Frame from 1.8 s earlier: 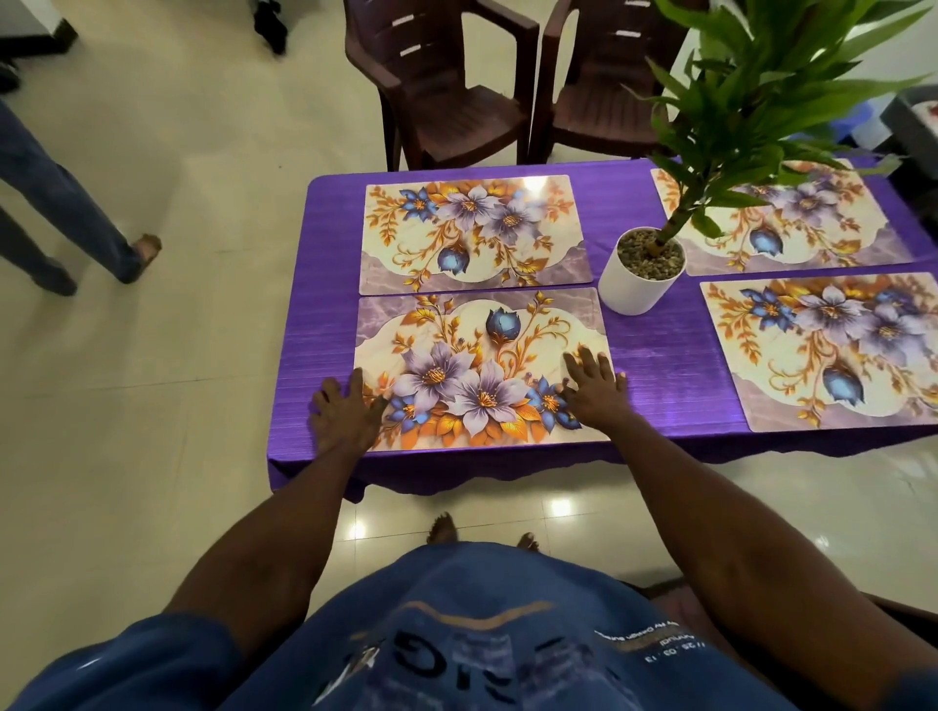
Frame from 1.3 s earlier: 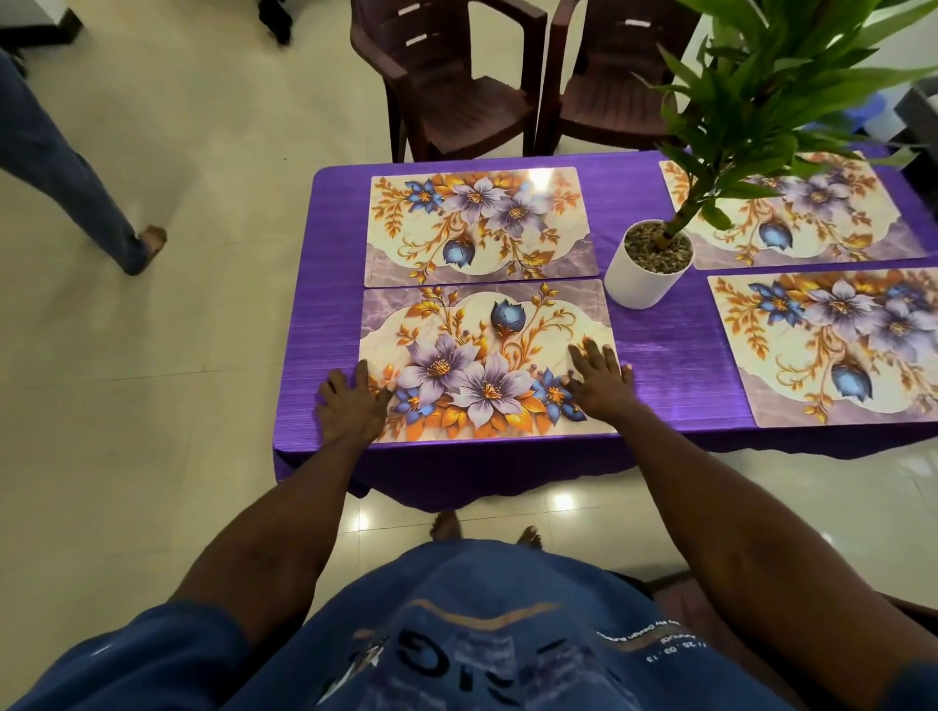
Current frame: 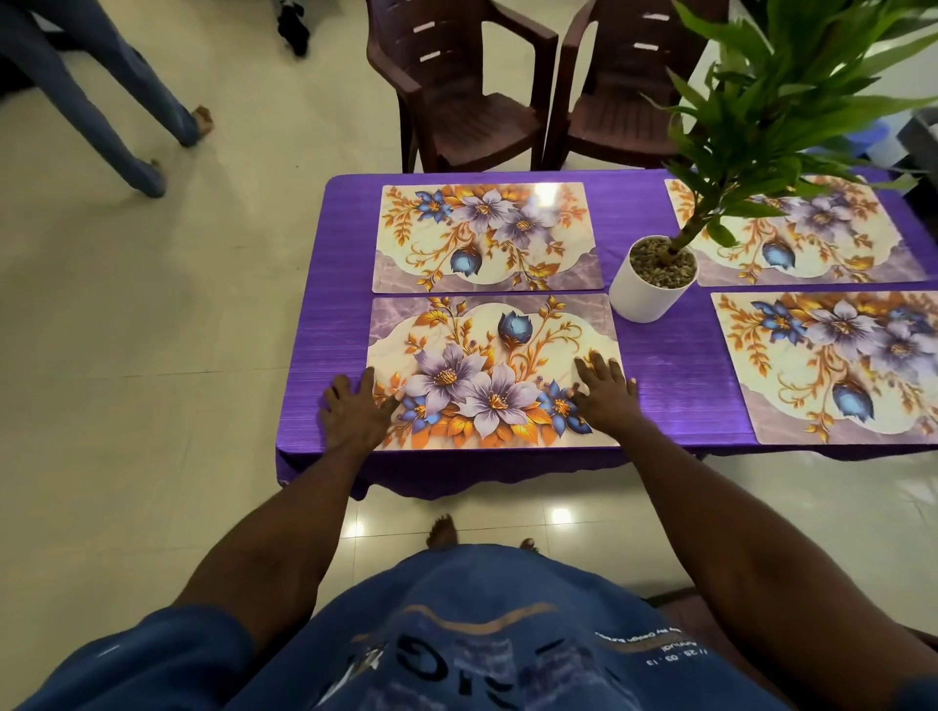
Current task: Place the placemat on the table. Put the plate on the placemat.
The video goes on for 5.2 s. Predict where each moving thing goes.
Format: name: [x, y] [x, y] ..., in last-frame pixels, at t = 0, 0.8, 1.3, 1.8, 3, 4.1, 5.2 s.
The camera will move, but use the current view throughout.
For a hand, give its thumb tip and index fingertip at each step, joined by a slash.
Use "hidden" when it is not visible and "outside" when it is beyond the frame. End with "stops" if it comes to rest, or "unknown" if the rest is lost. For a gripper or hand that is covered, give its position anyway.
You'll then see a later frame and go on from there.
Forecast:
floral placemat: [492, 369] [468, 371] [470, 368] [468, 365] [502, 360] [502, 360] hidden
left hand: [395, 397]/[364, 373] [367, 400]/[337, 377] [369, 398]/[338, 375] [362, 394]/[329, 373] [255, 446]/[234, 432] [117, 262]/[119, 261] [212, 25]/[217, 28]
right hand: [571, 392]/[580, 358] [544, 395]/[552, 360] [544, 394]/[552, 358] [549, 386]/[559, 351] [349, 397]/[345, 382] [150, 240]/[157, 244] [233, 34]/[240, 40]

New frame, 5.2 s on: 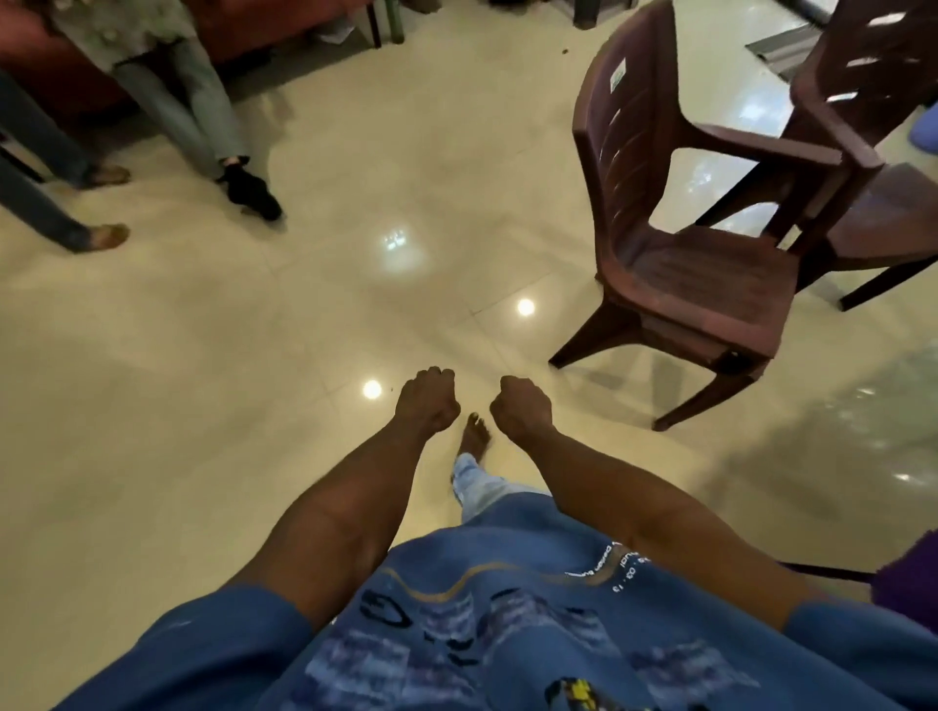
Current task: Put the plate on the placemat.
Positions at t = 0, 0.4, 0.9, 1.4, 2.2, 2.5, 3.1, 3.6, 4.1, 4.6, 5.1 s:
left hand: [445, 395]/[442, 387] [449, 222]/[447, 219] [492, 78]/[493, 83] [597, 18]/[598, 22] outside outside outside outside outside outside outside
right hand: [504, 402]/[505, 397] [494, 218]/[492, 222] [525, 88]/[524, 94] [620, 31]/[619, 40] outside outside outside outside outside outside outside

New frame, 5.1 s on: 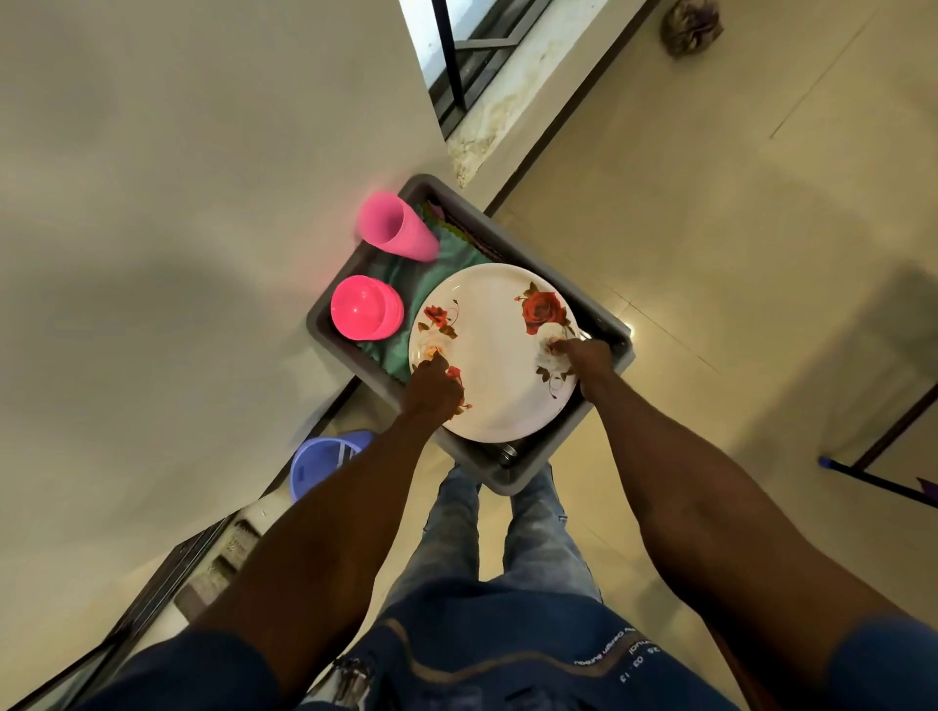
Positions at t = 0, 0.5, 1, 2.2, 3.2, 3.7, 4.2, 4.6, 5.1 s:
white plate with roses: [494, 352] [482, 347] [543, 384] outside outside outside outside outside outside
left hand: [449, 380]/[446, 371] [438, 385]/[434, 378] [452, 362]/[463, 369] outside outside outside outside outside outside
right hand: [547, 348]/[561, 350] [523, 320]/[527, 330] [627, 443]/[614, 441] outside outside unknown

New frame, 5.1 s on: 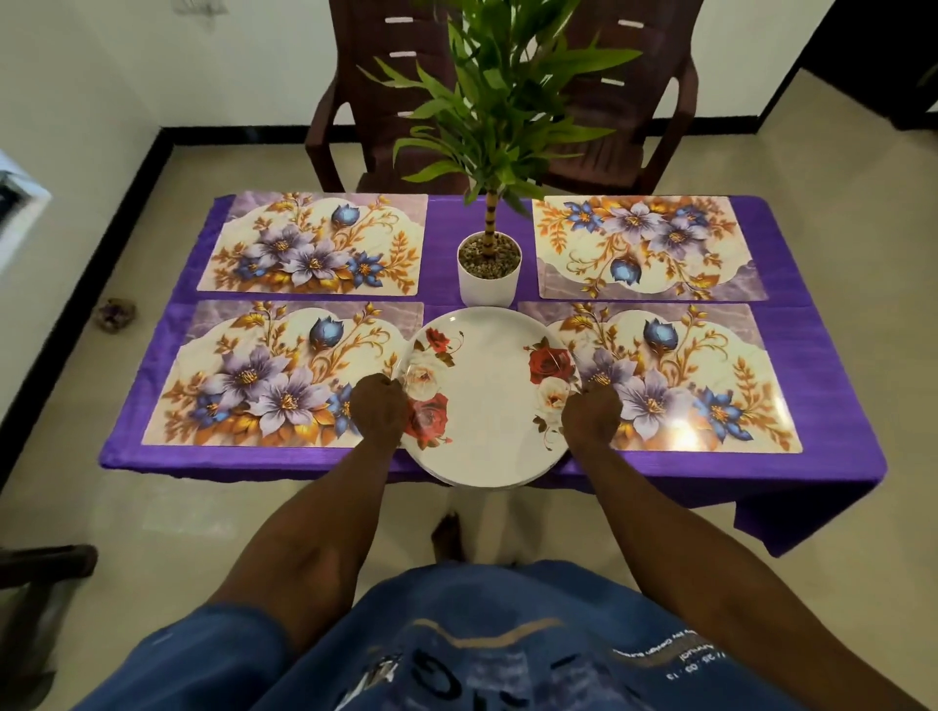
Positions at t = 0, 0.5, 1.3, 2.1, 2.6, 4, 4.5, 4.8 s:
white plate with roses: [485, 396] [458, 386] [277, 375] [278, 370] stops
white plate with roses: hidden [501, 436] [501, 436] [501, 436] [501, 436] [485, 401] [480, 399] [519, 387]
left hand: [395, 378]/[390, 390] [352, 379]/[349, 382] [174, 382]/[185, 379] [181, 383]/[189, 395] [183, 385]/[192, 392] [403, 388]/[387, 385] [394, 378]/[376, 381] [425, 360]/[414, 356]
right hand: [582, 397]/[590, 394] [553, 376]/[568, 365] [356, 378]/[364, 361] [347, 389]/[366, 376] [351, 388]/[374, 374] [558, 430]/[580, 422] [562, 416]/[585, 415] [618, 407]/[636, 410]

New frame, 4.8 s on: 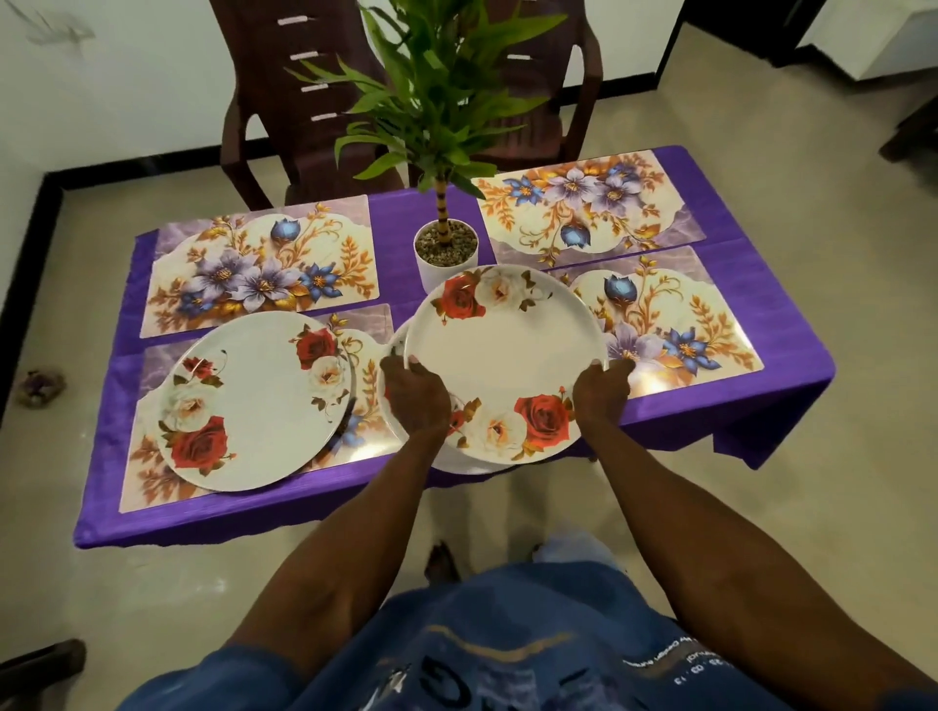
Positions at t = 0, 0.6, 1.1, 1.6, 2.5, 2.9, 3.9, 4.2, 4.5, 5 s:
white plate with roses: [506, 364] [647, 323] [646, 320] [630, 326] [623, 327] stops
white plate with roses: [448, 460] [448, 460] [448, 460] [448, 460] [448, 460] [448, 460] [459, 390] [451, 413] stops
left hand: [410, 357]/[397, 355] [574, 337]/[556, 332] [587, 334]/[582, 338] [575, 345]/[571, 350] [554, 346]/[535, 348] [485, 400]/[462, 394] [413, 450]/[381, 459] [410, 478]/[378, 495] stops
right hand: [601, 362]/[618, 362] [735, 316]/[745, 305] [716, 317]/[722, 297] [701, 316]/[706, 296] [681, 322]/[701, 289] [579, 371]/[571, 365] [571, 381]/[574, 378] [584, 394]/[576, 379] [581, 399]/[567, 381] [578, 399]/[568, 375]

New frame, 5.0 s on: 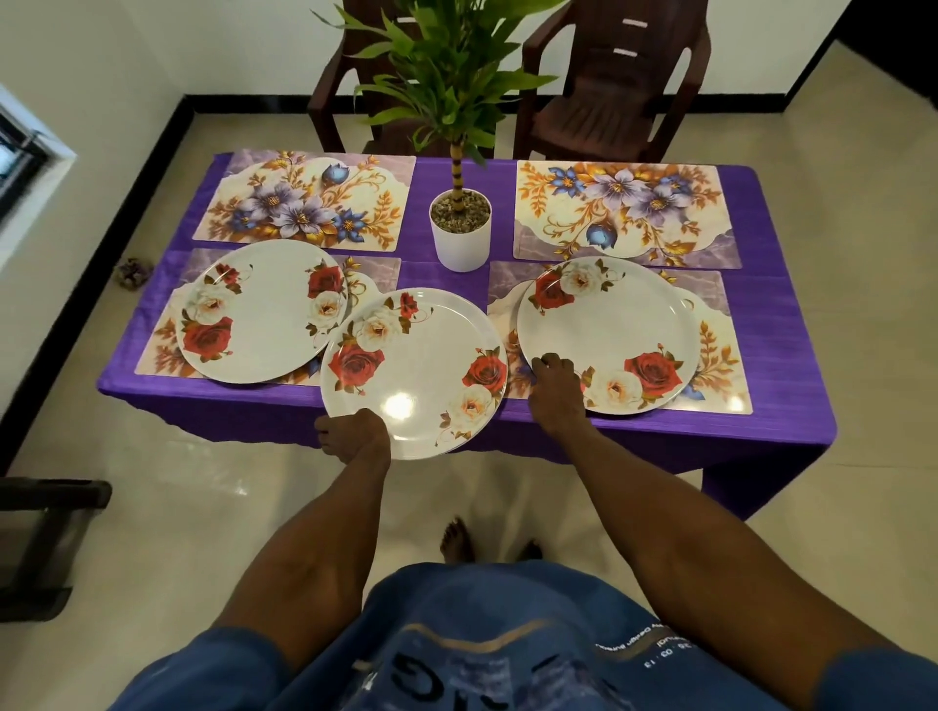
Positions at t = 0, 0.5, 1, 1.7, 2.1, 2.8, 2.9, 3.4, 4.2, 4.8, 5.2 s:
white plate with roses: [415, 372] [416, 374] [376, 400] [49, 417] outside [11, 163] [30, 143] [147, 96] [254, 137] [278, 156] [286, 166]
left hand: [360, 415]/[325, 423] [342, 390]/[336, 417] [281, 408]/[293, 427] outside outside outside outside [118, 49]/[133, 61] [302, 101]/[308, 113] [337, 131]/[339, 142] [346, 143]/[357, 152]
right hand: [539, 389]/[538, 364] [490, 373]/[506, 346] [436, 332]/[442, 344] [99, 335]/[125, 342] [27, 293]/[47, 305] [83, 159]/[84, 152] [100, 149]/[104, 143] [180, 118]/[195, 123] [211, 168]/[221, 189] [214, 179]/[222, 192] [224, 188]/[230, 200]

